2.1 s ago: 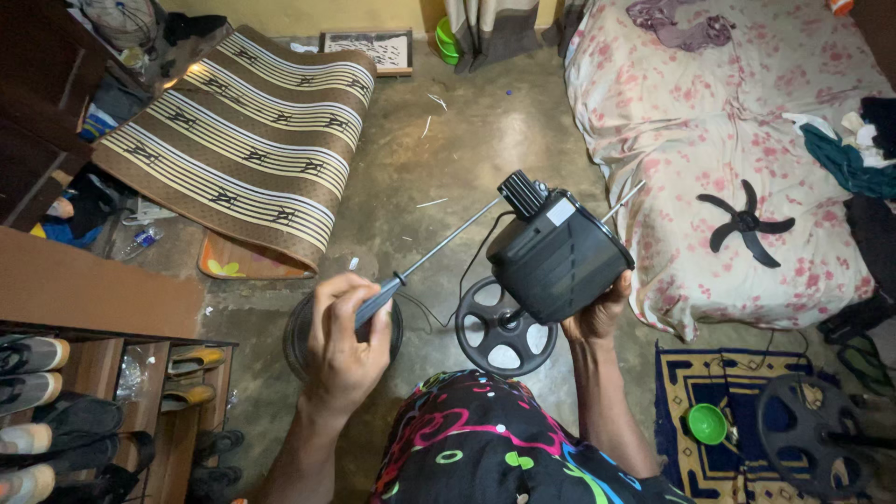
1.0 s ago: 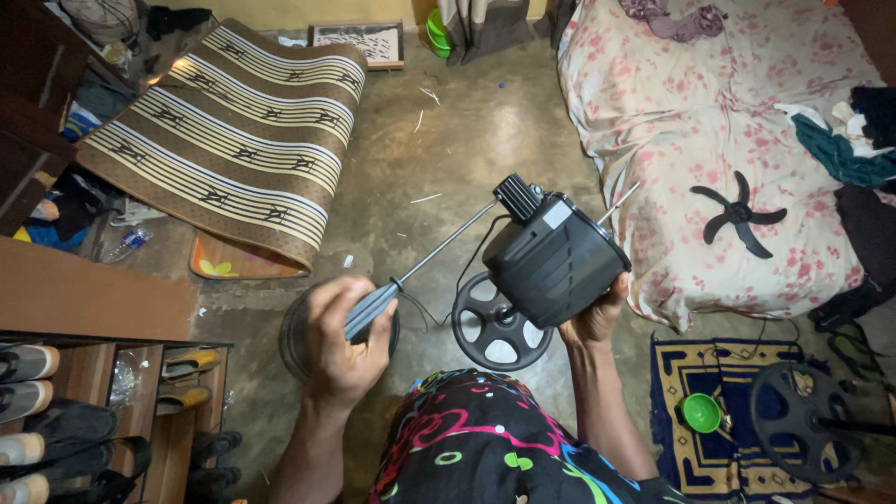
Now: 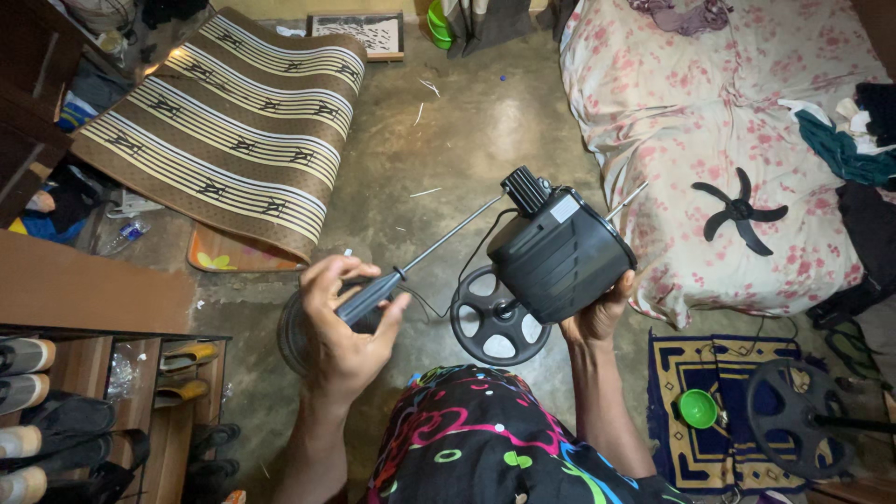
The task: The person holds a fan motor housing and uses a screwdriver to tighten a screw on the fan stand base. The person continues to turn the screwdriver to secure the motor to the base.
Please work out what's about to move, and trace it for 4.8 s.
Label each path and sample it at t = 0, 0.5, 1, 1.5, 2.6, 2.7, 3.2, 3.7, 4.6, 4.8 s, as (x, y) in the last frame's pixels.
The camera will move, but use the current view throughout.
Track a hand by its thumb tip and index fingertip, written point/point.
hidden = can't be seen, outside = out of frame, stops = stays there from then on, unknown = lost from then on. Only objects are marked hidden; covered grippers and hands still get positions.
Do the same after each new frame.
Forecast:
grey-handled screwdriver: (417, 259) (415, 254) (427, 250) (467, 264) (521, 287) (526, 289) (523, 284) (524, 282) (520, 293) (524, 295)
black fan motor housing: (561, 256) (559, 256) (571, 262) (608, 284) (639, 277) (641, 275) (630, 243) (632, 226) (641, 237) (639, 237)
left hand: (403, 302)/(343, 267) (404, 299)/(346, 270) (409, 294)/(352, 252) (439, 290)/(422, 286) (501, 301)/(504, 308) (507, 299)/(512, 312) (505, 292)/(512, 309) (512, 289)/(516, 302) (511, 303)/(509, 308) (521, 305)/(517, 307)
right hand: (631, 275)/(595, 238) (631, 277)/(592, 239) (644, 284)/(607, 247) (681, 308)/(644, 265) (668, 253)/(687, 247) (665, 249)/(685, 247) (637, 209)/(668, 212) (623, 191)/(669, 191) (629, 202)/(673, 202) (626, 203)/(673, 202)

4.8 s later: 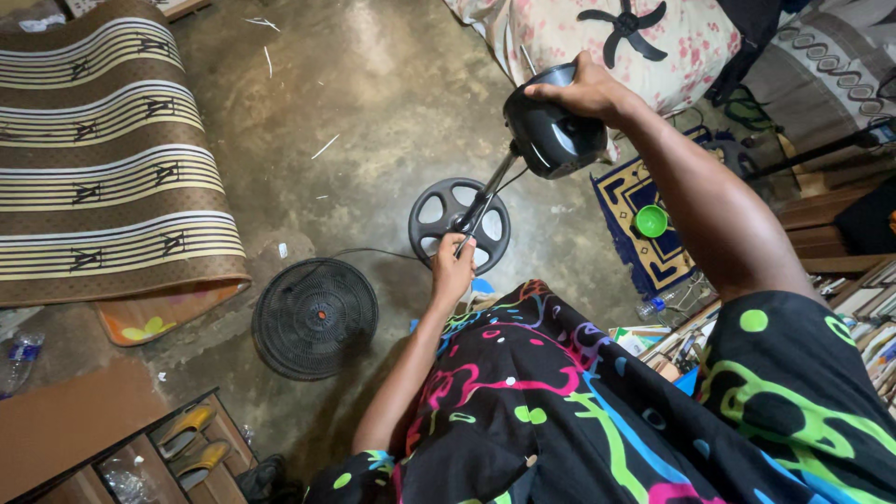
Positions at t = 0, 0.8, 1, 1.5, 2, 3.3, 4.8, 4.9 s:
black fan motor housing: (556, 122) (540, 120) stops
right hand: (531, 94)/(573, 69) (514, 91)/(560, 67) stops

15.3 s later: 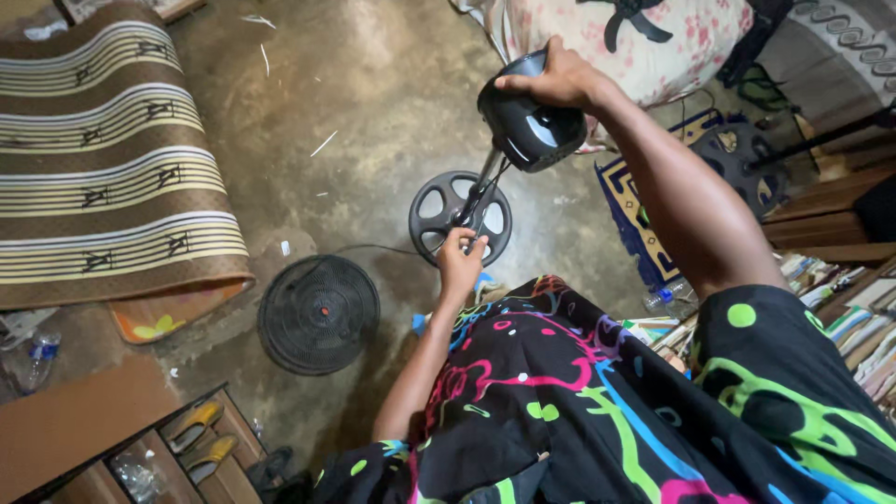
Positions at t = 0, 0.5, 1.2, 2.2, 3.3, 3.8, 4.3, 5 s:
left hand: (484, 238)/(472, 235) (475, 229)/(480, 229) (471, 229)/(483, 229) (470, 229)/(481, 227) (478, 228)/(493, 230) (480, 228)/(478, 225) (476, 234)/(468, 225) (482, 243)/(476, 225)

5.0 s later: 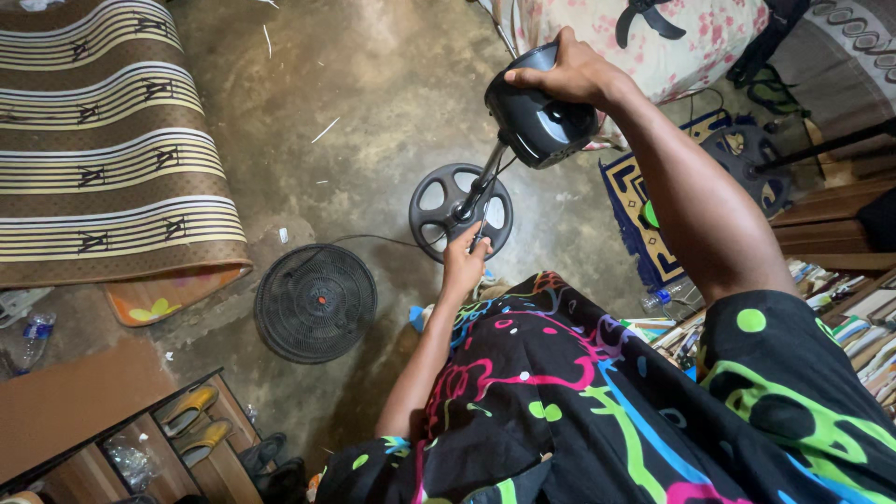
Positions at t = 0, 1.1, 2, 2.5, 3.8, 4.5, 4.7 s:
left hand: (488, 240)/(483, 222) (490, 234)/(494, 221) (479, 230)/(475, 209) (480, 236)/(478, 217) (480, 222)/(485, 215) (481, 229)/(476, 212) (476, 220)/(476, 212)

